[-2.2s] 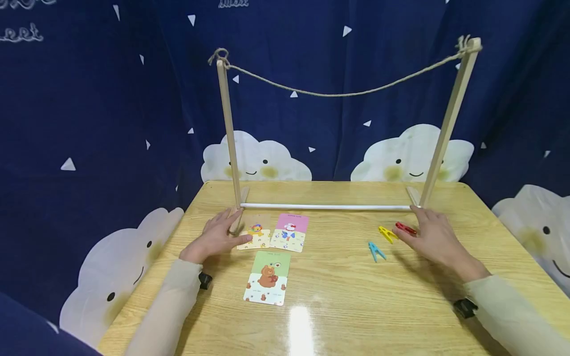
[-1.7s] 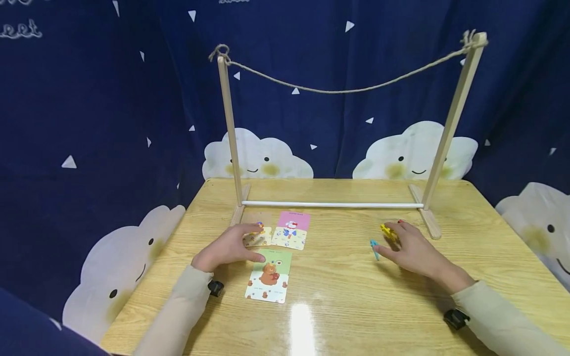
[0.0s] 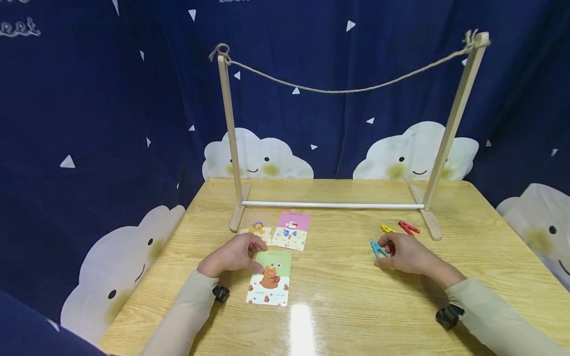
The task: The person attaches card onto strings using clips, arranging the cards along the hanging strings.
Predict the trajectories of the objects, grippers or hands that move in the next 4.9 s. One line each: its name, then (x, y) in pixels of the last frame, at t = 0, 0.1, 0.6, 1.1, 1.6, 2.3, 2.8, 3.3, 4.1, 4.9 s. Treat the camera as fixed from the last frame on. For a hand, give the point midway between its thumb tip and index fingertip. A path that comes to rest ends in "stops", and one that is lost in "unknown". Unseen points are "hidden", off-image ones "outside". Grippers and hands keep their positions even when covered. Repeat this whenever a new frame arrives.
green bear card: (270, 278) (270, 278) (270, 278) (269, 276) (269, 273) (268, 268) (268, 264) (271, 260) (274, 250) (279, 239)
blue clothespin: (379, 249) (379, 249) (379, 249) (378, 249) (378, 247) (376, 241) (376, 234) (374, 229) (372, 222) (372, 216)
left hand: (268, 260) (268, 260) (268, 260) (267, 259) (265, 254) (264, 248) (265, 245) (266, 239) (270, 230) (272, 222)
right hand: (378, 256) (379, 256) (380, 255) (381, 255) (380, 252) (378, 245) (379, 236) (379, 233) (377, 226) (376, 219)

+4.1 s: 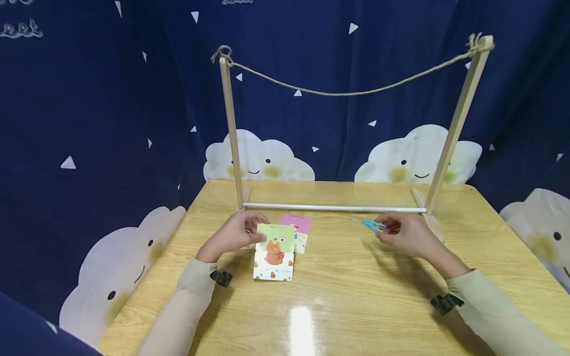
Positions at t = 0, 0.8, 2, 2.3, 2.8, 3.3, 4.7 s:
green bear card: (274, 252) (280, 241) (283, 237) (281, 234) (277, 223) (275, 213) (267, 175)
blue clothespin: (373, 225) (373, 220) (371, 204) (372, 198) (368, 189) (364, 183) (346, 153)
left hand: (270, 233) (273, 224) (276, 222) (277, 218) (273, 205) (270, 196) (257, 159)
right hand: (378, 230) (377, 222) (379, 206) (380, 200) (375, 188) (370, 179) (354, 148)

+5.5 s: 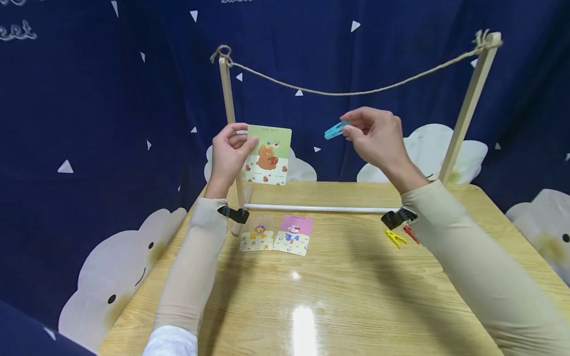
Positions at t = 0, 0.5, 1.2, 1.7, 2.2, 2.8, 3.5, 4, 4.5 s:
green bear card: (268, 155) (269, 145) (265, 135) (265, 129) (265, 125) (269, 122) stops
blue clothespin: (336, 131) (332, 116) (323, 88) (304, 73) (290, 72) (284, 75) (281, 79) (278, 82) (277, 86)
left hand: (257, 134) (258, 123) (256, 112) (256, 105) (254, 100) (258, 98) (258, 96) stops
right hand: (346, 124) (344, 109) (336, 79) (317, 62) (301, 62) (295, 65) (292, 68) (288, 72) (285, 73)

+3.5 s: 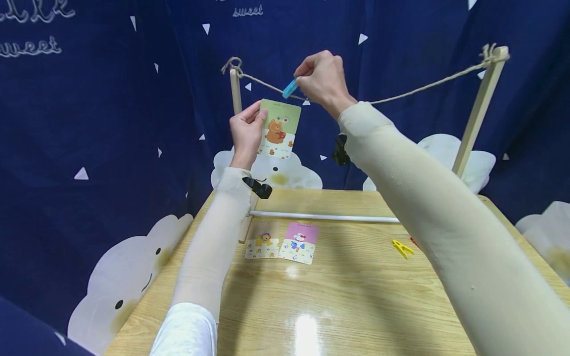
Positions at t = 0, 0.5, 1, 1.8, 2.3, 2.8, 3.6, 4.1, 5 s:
blue clothespin: (290, 89) (287, 92) (286, 96) (286, 97) stops
left hand: (267, 105) (266, 104) (267, 102) (268, 103) (271, 106) (270, 104) (276, 133) (291, 166) (309, 218)
right hand: (301, 79) (297, 82) (294, 84) (291, 83) (291, 83) (295, 74) (329, 104) (351, 141) (384, 208)

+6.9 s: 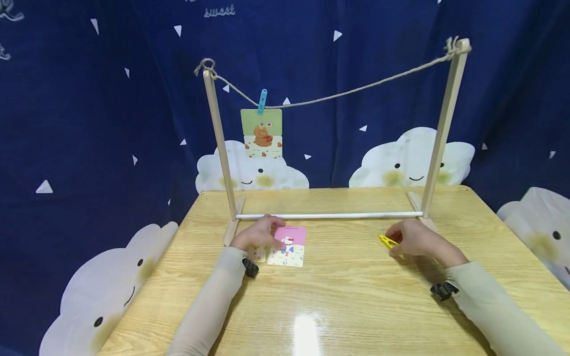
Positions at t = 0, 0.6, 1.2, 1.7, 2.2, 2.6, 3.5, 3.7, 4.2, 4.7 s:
pink cartoon card: (287, 246) (287, 248) (288, 247) (288, 248) (290, 247) (291, 246) (294, 238) (294, 237) (295, 234) (295, 226)
yellow clothespin: (388, 241) (387, 242) (382, 239) (381, 235) (379, 235) (379, 233) (378, 229) (377, 227) (377, 224) (378, 219)
left hand: (288, 235) (288, 237) (287, 235) (288, 232) (290, 229) (290, 227) (291, 220) (291, 219) (291, 217) (290, 209)
right hand: (389, 246) (389, 248) (383, 243) (381, 239) (381, 238) (382, 237) (381, 232) (381, 231) (380, 228) (380, 222)

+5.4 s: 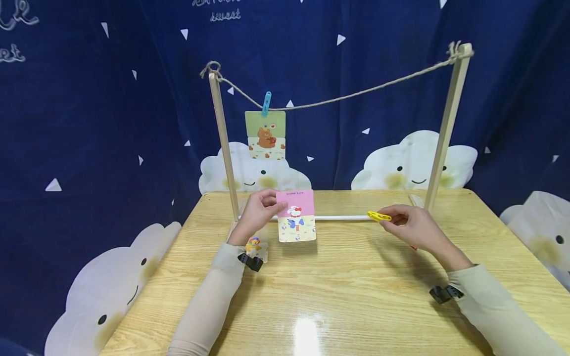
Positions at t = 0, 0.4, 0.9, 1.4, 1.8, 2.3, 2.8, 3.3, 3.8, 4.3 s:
pink cartoon card: (296, 216) (295, 214) (294, 207) (297, 196) (299, 189) (303, 183) (306, 176) (309, 168) (309, 165) (311, 160)
yellow clothespin: (379, 217) (378, 215) (378, 212) (378, 196) (374, 180) (369, 162) (367, 148) (359, 128) (350, 116) (345, 102)
left hand: (289, 201) (288, 198) (288, 192) (290, 181) (291, 172) (295, 166) (297, 159) (300, 151) (300, 148) (302, 143)
right hand: (382, 219) (381, 218) (383, 215) (384, 198) (381, 180) (375, 161) (373, 146) (362, 127) (355, 116) (351, 99)

